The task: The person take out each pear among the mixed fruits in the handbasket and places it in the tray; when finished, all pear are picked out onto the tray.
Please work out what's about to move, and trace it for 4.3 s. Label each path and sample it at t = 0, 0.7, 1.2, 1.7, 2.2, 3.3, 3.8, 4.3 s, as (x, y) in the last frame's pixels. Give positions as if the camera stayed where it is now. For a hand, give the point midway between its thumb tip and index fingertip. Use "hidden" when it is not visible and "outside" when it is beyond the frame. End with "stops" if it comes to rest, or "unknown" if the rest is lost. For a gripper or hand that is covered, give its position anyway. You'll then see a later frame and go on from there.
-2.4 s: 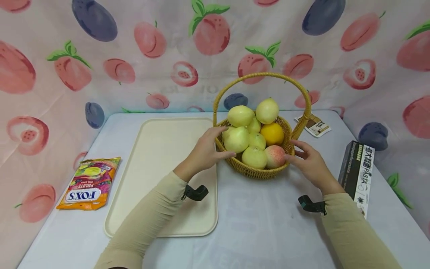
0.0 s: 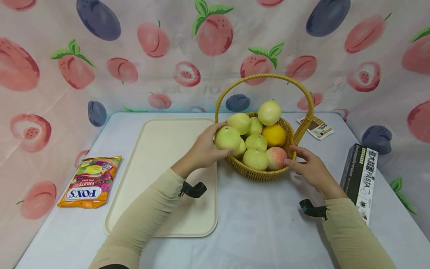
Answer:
pale green pear: (227, 139) (203, 134) (189, 128) (191, 123) (194, 123) (197, 121) stops
left hand: (231, 136) (206, 132) (192, 127) (194, 122) (197, 120) (200, 117) stops

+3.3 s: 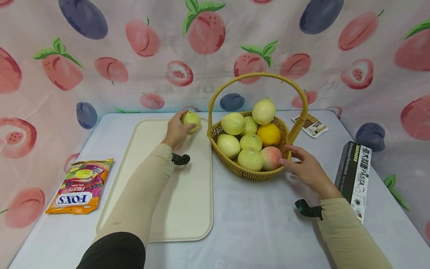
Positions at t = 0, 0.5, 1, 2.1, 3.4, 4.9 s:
left hand: (193, 117) (193, 115) (193, 114) (184, 119) (236, 149) (260, 157)

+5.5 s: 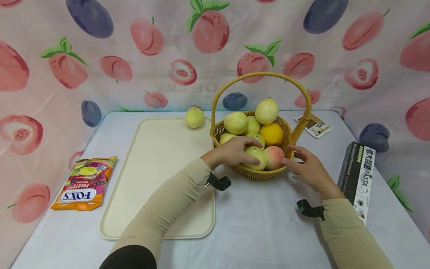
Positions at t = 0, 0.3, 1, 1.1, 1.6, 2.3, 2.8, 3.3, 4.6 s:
pale green pear: (255, 158) (256, 158) (259, 157) (260, 157) (259, 157) (239, 149) (209, 147) (191, 144) (164, 125)
left hand: (262, 155) (264, 152) (266, 153) (267, 154) (268, 154) (246, 146) (216, 144) (197, 141) (168, 119)

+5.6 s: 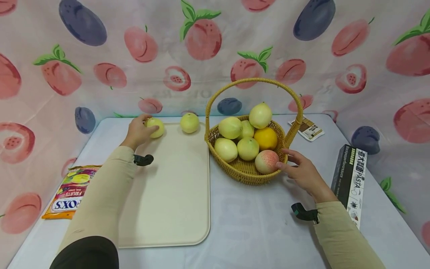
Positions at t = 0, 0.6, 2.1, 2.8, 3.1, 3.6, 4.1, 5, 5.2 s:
left hand: (156, 121) (155, 119) (160, 118) (173, 131) (186, 135) (212, 144) (233, 142) (241, 132) (241, 129)

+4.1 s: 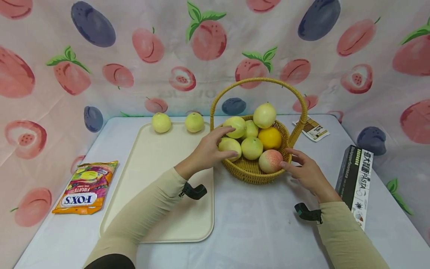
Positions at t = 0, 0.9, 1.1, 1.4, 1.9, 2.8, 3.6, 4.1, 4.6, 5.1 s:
pale green oval pear: (234, 126) (236, 127) (237, 128) (237, 127) (237, 126) (239, 126) (240, 127) (238, 130) (232, 136) (216, 137)
left hand: (237, 141) (245, 131) (245, 129) (245, 127) (245, 124) (246, 123) (246, 124) (245, 126) (238, 134) (221, 134)

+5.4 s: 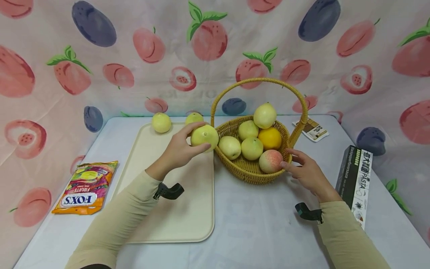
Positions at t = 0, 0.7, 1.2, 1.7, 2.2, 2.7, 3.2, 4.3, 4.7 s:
pale green oval pear: (204, 137) (179, 135) (175, 135) (186, 136) (194, 137) (197, 137) (198, 136) stops
left hand: (209, 133) (183, 132) (178, 132) (189, 134) (196, 134) (197, 134) (197, 132) (195, 130) (209, 138)

